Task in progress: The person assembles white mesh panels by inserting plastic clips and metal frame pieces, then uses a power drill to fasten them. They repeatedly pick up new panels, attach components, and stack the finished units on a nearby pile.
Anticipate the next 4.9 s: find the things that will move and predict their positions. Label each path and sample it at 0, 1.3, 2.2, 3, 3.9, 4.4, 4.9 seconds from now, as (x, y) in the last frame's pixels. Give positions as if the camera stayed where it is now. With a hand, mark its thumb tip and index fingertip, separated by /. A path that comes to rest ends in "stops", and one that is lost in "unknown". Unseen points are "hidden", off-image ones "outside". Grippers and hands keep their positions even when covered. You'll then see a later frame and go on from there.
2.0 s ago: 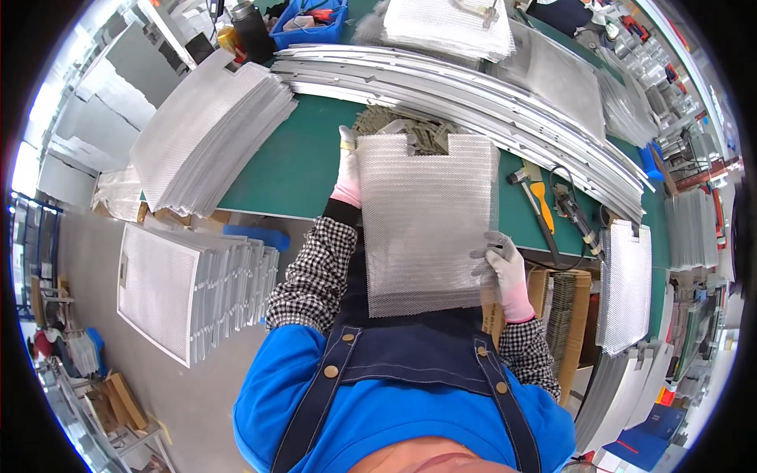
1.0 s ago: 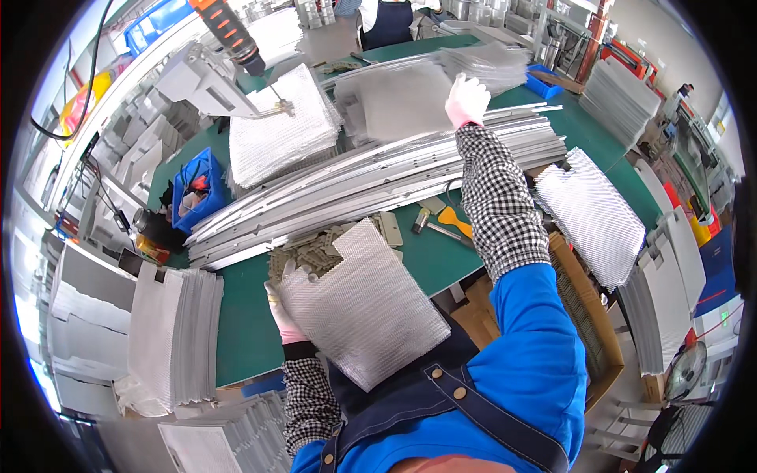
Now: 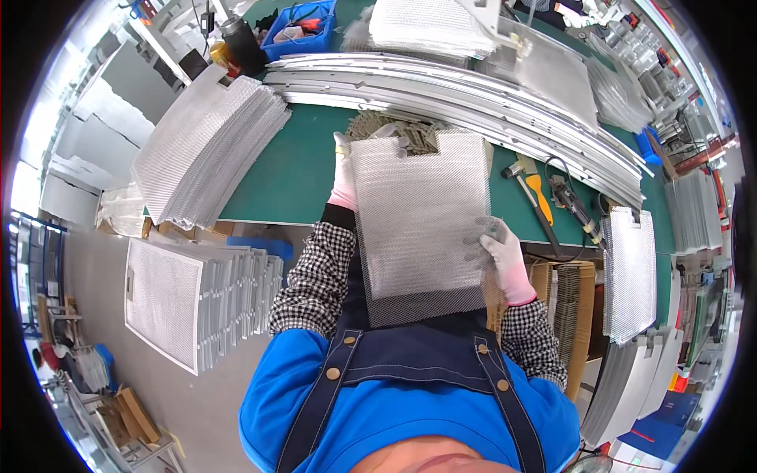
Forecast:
notched silver mesh panel: (422, 222) (416, 217) (420, 229) (431, 229) (446, 256) (443, 257) (435, 240)
shiny notched mesh sheet: (632, 274) (697, 237) (418, 229) hidden hidden hidden hidden
olive plastic clip: hidden hidden hidden hidden hidden (520, 158) (543, 128)
left hand: (332, 132)/(390, 129) (334, 131)/(373, 129) (327, 135)/(379, 131) (372, 165)/(403, 145) (356, 245)/(412, 201) (361, 235)/(414, 194) (377, 180)/(409, 161)
right hand: (482, 240)/(479, 215) (694, 276)/(704, 275) (480, 210)/(479, 196) (466, 262)/(465, 256) (514, 157)/(517, 156) (514, 162)/(527, 158) (548, 145)/(547, 130)

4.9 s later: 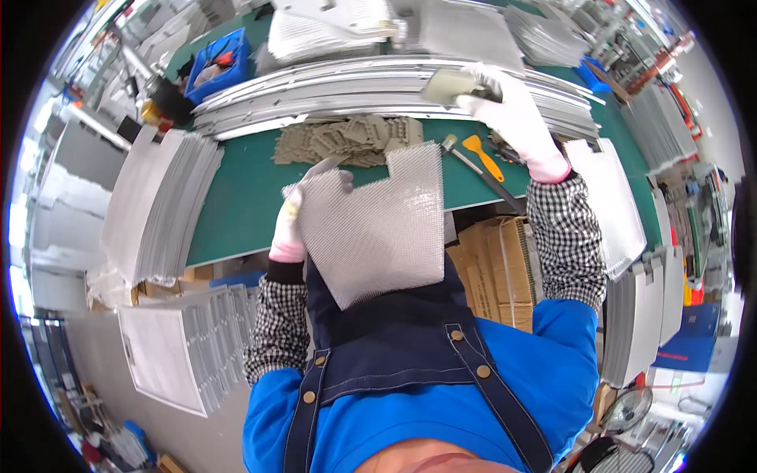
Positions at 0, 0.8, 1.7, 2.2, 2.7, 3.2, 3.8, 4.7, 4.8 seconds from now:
olive plastic clip: (450, 86) (370, 160) (365, 165) (364, 166) (374, 182) (382, 181) (365, 166) (375, 165) (382, 171)
aluminum frame strip: hidden hidden hidden hidden hidden hidden hidden (398, 57) (371, 65)
left hand: (298, 191)/(334, 163) (288, 194)/(340, 165) (356, 197)/(337, 178) (333, 178)/(333, 156) (355, 173)/(372, 164) (360, 199)/(365, 166) (321, 172)/(321, 161) (311, 164)/(318, 157) (315, 173)/(326, 168)
right hand: (459, 101)/(456, 87) (381, 155)/(372, 140) (381, 159)/(376, 159) (405, 167)/(382, 140) (408, 178)/(402, 165) (410, 176)/(407, 164) (385, 155)/(364, 139) (524, 88)/(523, 82) (518, 106)/(514, 98)

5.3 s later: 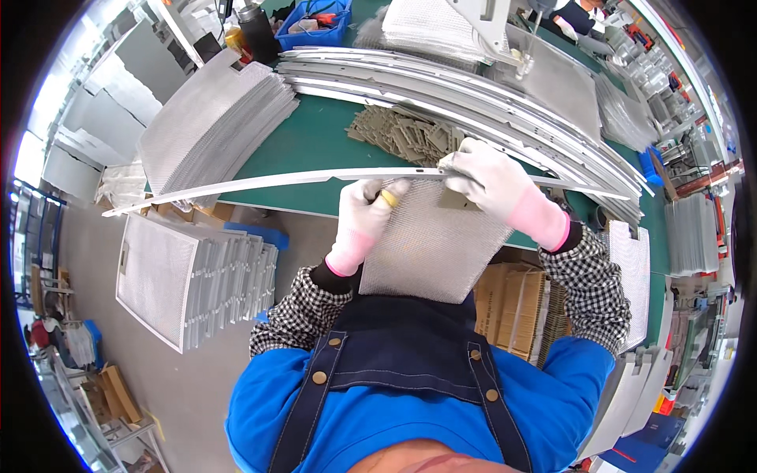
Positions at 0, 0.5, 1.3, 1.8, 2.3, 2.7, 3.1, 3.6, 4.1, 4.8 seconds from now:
notched silver mesh panel: (428, 240) (431, 242) (432, 244) (435, 248) (442, 235) (426, 227) (406, 231) (425, 225) (431, 222) (421, 218)
olive plastic clip: (461, 199) (458, 208) (444, 210) (434, 216) (434, 189) (422, 168) (394, 170) (436, 161) (447, 162) (442, 156)
aluminum frame strip: (396, 173) (406, 187) (410, 189) (412, 198) (418, 163) (407, 146) (379, 150) (393, 139) (408, 136) (396, 134)
left hand: (405, 183)/(383, 208) (398, 195)/(400, 183) (376, 200)/(371, 170) (396, 216)/(385, 195) (394, 172)/(373, 166) (391, 156)/(372, 148) (364, 157)/(349, 154) (364, 157)/(354, 158) (366, 135)/(364, 136) (356, 171)/(353, 170)
right hand: (449, 184)/(444, 167) (486, 205)/(481, 190) (510, 212)/(519, 203) (516, 228)/(516, 211) (521, 195)/(515, 186) (501, 198)/(491, 189) (463, 260)/(458, 235) (484, 246)/(473, 243) (487, 250)/(478, 240) (494, 245)/(483, 234)

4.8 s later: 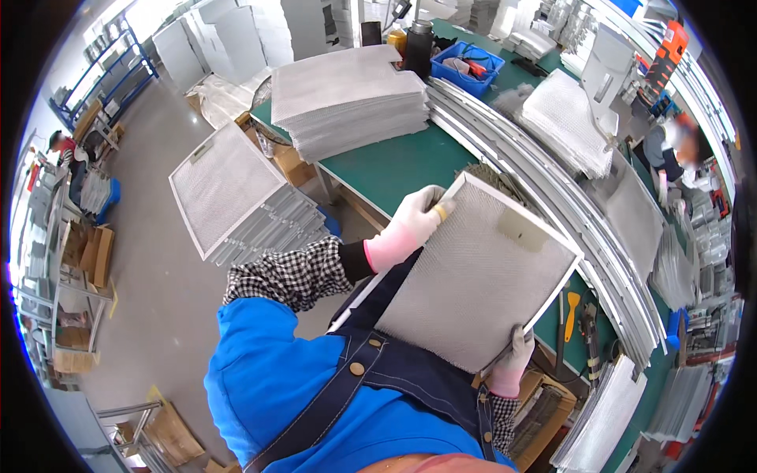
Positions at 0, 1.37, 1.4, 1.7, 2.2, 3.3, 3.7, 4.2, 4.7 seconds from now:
notched silver mesh panel: (479, 272) (544, 255) (549, 254) (586, 256) (501, 281) (430, 289) (439, 292) (446, 300) (429, 300)
olive plastic clip: (520, 231) (619, 220) (625, 221) (683, 245) (468, 217) (354, 249) (367, 247) hidden hidden
aluminum frame strip: (494, 194) (612, 173) (618, 173) (696, 189) (440, 209) (337, 260) (344, 260) (358, 274) (346, 279)
left hand: (453, 205)/(448, 204) (449, 240)/(450, 240) (447, 241)/(447, 242) (467, 237)/(481, 213) (427, 361)/(436, 348) (441, 243)/(456, 236) (456, 239)/(456, 228) (502, 296)/(514, 285) (501, 289)/(535, 266)
right hand: (522, 325)/(516, 314) (569, 324)/(566, 309) (570, 325)/(568, 309) (594, 340)/(596, 317) (559, 297)/(558, 287) (487, 269)/(487, 270) (523, 305)/(522, 302) (526, 309)/(527, 302) (504, 307)/(513, 295)

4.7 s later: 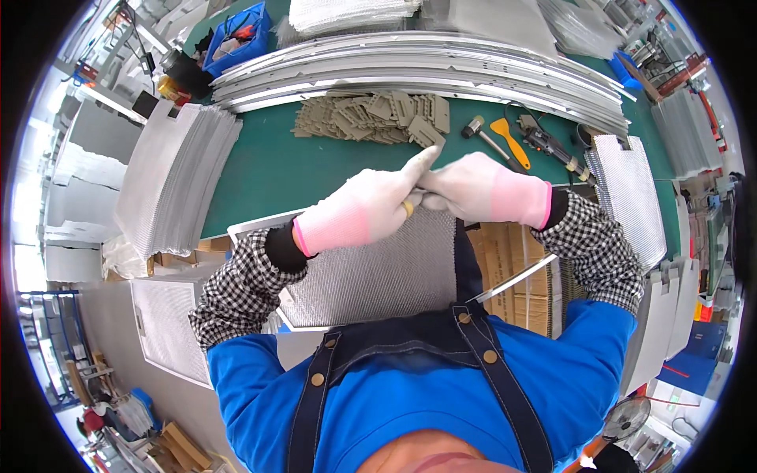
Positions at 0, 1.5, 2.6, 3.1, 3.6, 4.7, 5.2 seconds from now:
notched silver mesh panel: (361, 266) (364, 215) (410, 215) (418, 216) (411, 222) (319, 109) (391, 206)
olive plastic clip: hidden (411, 278) (411, 275) (404, 274) (402, 274) (265, 222) (407, 296)
aluminum frame strip: (284, 319) (401, 293) (389, 286) (381, 283) (380, 284) (258, 233) (389, 312)
left hand: (412, 198)/(425, 147) (367, 98)/(370, 65) (355, 174)/(351, 140) (408, 165)/(358, 110) (357, 194)/(359, 163) outside (287, 136)/(299, 123)
right hand: (435, 206)/(434, 187) (383, 124)/(386, 121) (418, 160)/(415, 149) (446, 167)/(430, 150) (444, 173)/(413, 160) (507, 111)/(510, 102) (514, 153)/(522, 148)

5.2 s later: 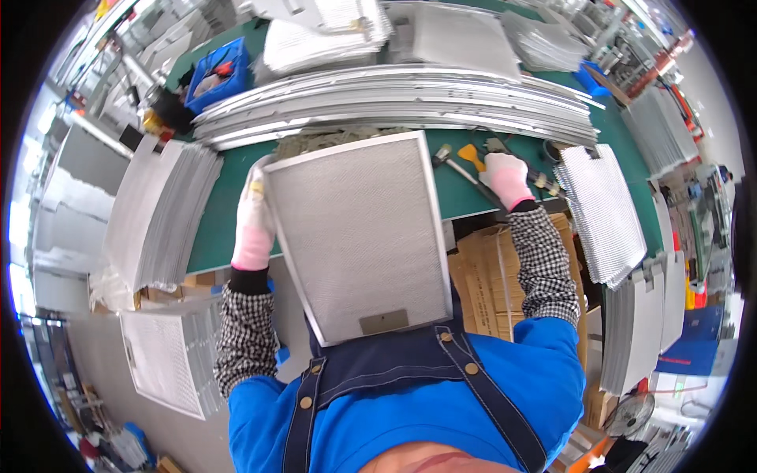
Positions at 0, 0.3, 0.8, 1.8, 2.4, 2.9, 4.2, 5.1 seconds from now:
notched silver mesh panel: (363, 236) (358, 240) (362, 241) (241, 156) (242, 173) (246, 172) (238, 185) (255, 164)
olive plastic clip: (383, 322) (381, 326) (396, 317) hidden (191, 194) (189, 194) (189, 193) (201, 174)
aluminum frame strip: (367, 338) (363, 343) (379, 338) (187, 223) (179, 195) (179, 195) (177, 194) (189, 173)
yellow plastic scraper: (472, 157) (482, 153) (296, 191) (461, 149) (459, 157) stops
small black-handled mallet: (466, 175) (466, 175) (466, 175) (466, 175) (368, 167) (355, 106) (467, 158) (445, 176)
orange power drill with gray housing: (302, 9) (302, 9) (302, 9) (302, 9) (302, 9) (302, 9) (302, 9) (233, 73)
left hand: (264, 172)/(275, 159) (285, 176)/(291, 141) (258, 164)/(295, 148) (242, 130)/(272, 81) (352, 136)/(321, 111) (351, 140)/(322, 124) (347, 162)/(321, 156) (377, 139)/(356, 112)
right hand: (484, 177)/(492, 171) (493, 171)/(499, 168) (330, 213)/(314, 190) (464, 164)/(470, 154) (377, 140)/(367, 156) (374, 117)/(362, 92) (465, 162)/(463, 145) unknown

